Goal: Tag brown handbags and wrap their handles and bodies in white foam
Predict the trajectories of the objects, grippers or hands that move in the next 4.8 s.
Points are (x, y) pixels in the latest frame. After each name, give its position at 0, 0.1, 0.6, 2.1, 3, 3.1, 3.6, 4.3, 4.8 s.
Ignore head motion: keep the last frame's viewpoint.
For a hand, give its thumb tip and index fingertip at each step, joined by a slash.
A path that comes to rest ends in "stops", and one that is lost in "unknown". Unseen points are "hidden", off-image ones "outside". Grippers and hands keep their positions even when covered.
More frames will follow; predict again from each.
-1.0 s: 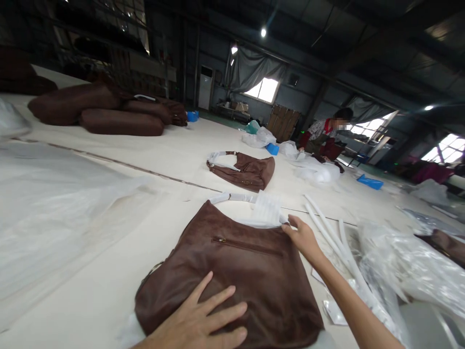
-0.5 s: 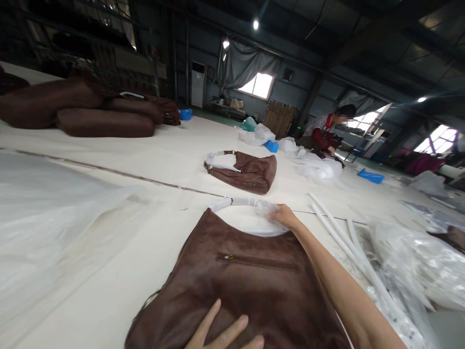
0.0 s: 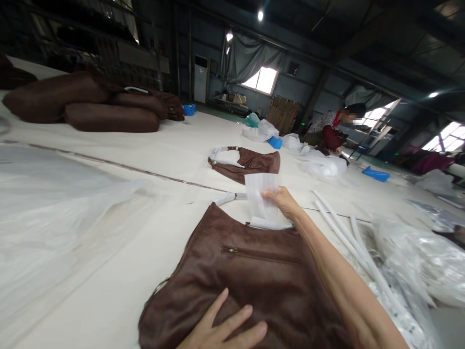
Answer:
brown leather handbag: (243, 281) (243, 283) (237, 292) (245, 284) (239, 288) (243, 283) (251, 281) (256, 282) (261, 293)
white foam strip: (263, 200) (266, 203) (267, 271) (251, 197) (263, 256) (259, 275) (259, 273) (262, 280) (267, 284)
left hand: outside outside outside outside outside/(267, 348) outside/(262, 348) outside/(267, 333) outside/(268, 330) outside/(267, 322)
right hand: (261, 192)/(262, 194) (265, 198)/(264, 199) (286, 299)/(265, 283) (249, 219)/(249, 213) (268, 276)/(253, 257) (270, 302)/(251, 282) (278, 317)/(254, 301) outside/(270, 318) outside/(273, 324)

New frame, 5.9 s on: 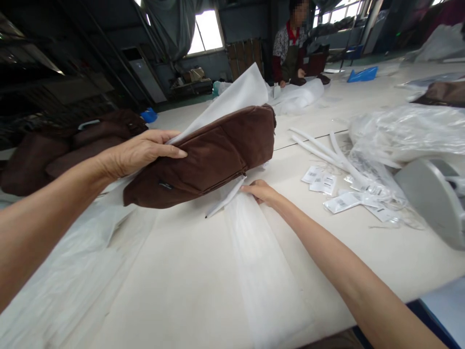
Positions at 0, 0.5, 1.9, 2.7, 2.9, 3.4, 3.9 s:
brown leather handbag: (207, 157) (203, 159) (238, 216) (240, 219) stops
white foam strip: (258, 257) (275, 252) (248, 248) (247, 227) stops
left hand: (189, 153)/(194, 147) (183, 154)/(192, 145) (238, 255)/(252, 239) (243, 260)/(245, 253) (238, 258)/(246, 239) (235, 238)/(232, 248) (225, 226)/(219, 236)
right hand: (240, 189)/(245, 191) (235, 183)/(235, 180) (302, 309)/(273, 306) (255, 229)/(268, 241) (257, 237)/(272, 248) (254, 220)/(261, 229) (250, 217)/(254, 223)

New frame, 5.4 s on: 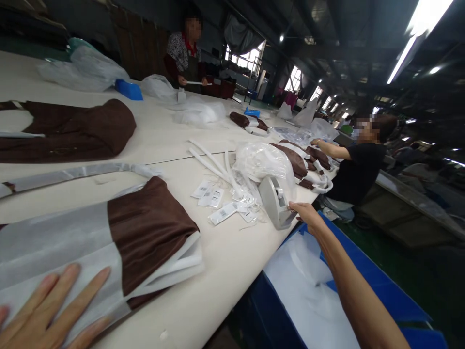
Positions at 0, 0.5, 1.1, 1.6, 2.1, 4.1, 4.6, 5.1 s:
brown leather handbag: hidden hidden (42, 291) (41, 298) (52, 298) hidden (57, 296) (61, 293)
white foam strip: hidden hidden (62, 282) (60, 293) (64, 294) hidden (60, 298) (61, 299)
piece of clear tape: hidden (293, 213) (280, 242) outside (49, 287) (76, 278) stops
piece of clear tape: hidden hidden hidden hidden hidden (292, 241) (91, 320) (9, 305)
right hand: (289, 202)/(290, 211) (296, 206)/(295, 211) (279, 238)/(289, 252) (69, 310)/(97, 305) (86, 270)/(100, 262) (292, 230)/(299, 239) (106, 312)/(129, 316) (28, 299)/(40, 302)

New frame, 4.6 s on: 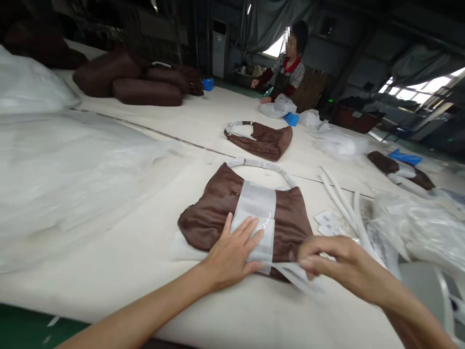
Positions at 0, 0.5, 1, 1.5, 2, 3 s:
piece of clear tape: (296, 260) (243, 212) (247, 205) (244, 211) (241, 218) (241, 218)
left hand: (263, 267)/(265, 233) (263, 271)/(264, 234) (262, 270)/(264, 234) (254, 225)/(262, 208) (245, 213)/(256, 202) (207, 189)/(205, 193)
right hand: (305, 263)/(308, 277) (247, 215)/(250, 220) (251, 198)/(258, 199) (270, 219)/(271, 200) (264, 223)/(268, 204) unknown

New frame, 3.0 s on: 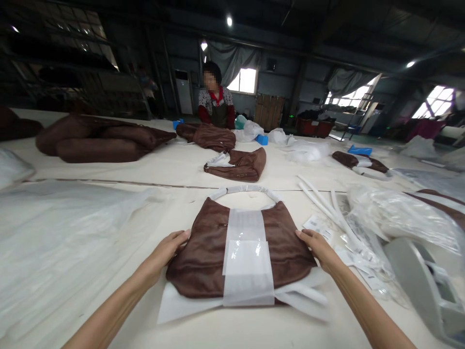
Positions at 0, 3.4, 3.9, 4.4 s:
brown leather handbag: (241, 249) (390, 196) stops
white foam strip: (247, 257) hidden (405, 193) (405, 193)
brown leather handbag: (240, 165) (233, 249) (174, 245) (212, 275)
left hand: (195, 231)/(193, 235) (191, 221)/(204, 218) (189, 144)/(193, 156) (234, 315)/(239, 259)

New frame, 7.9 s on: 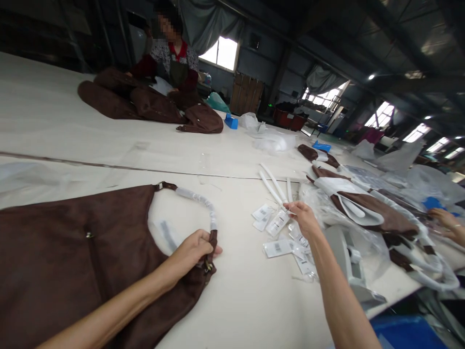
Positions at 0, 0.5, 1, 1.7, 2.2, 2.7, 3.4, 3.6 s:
brown leather handbag: (94, 267) outside outside outside outside outside stops
white barcode hang tag: (278, 222) (266, 267) (226, 295) (199, 310) (197, 327) (203, 333) (210, 327) (218, 318)
left hand: (215, 248)/(212, 244) (193, 231)/(195, 237) (180, 234)/(186, 231) (172, 229)/(178, 224) (165, 229)/(164, 228) (181, 267)/(185, 270) (177, 261)/(176, 274) (176, 258)/(171, 273)
right hand: (288, 204)/(289, 209) (251, 223)/(260, 228) (210, 251)/(218, 254) (180, 261)/(188, 266) (178, 265)/(183, 271) (185, 262)/(189, 269) (187, 260)/(189, 270) (188, 263)/(194, 271)

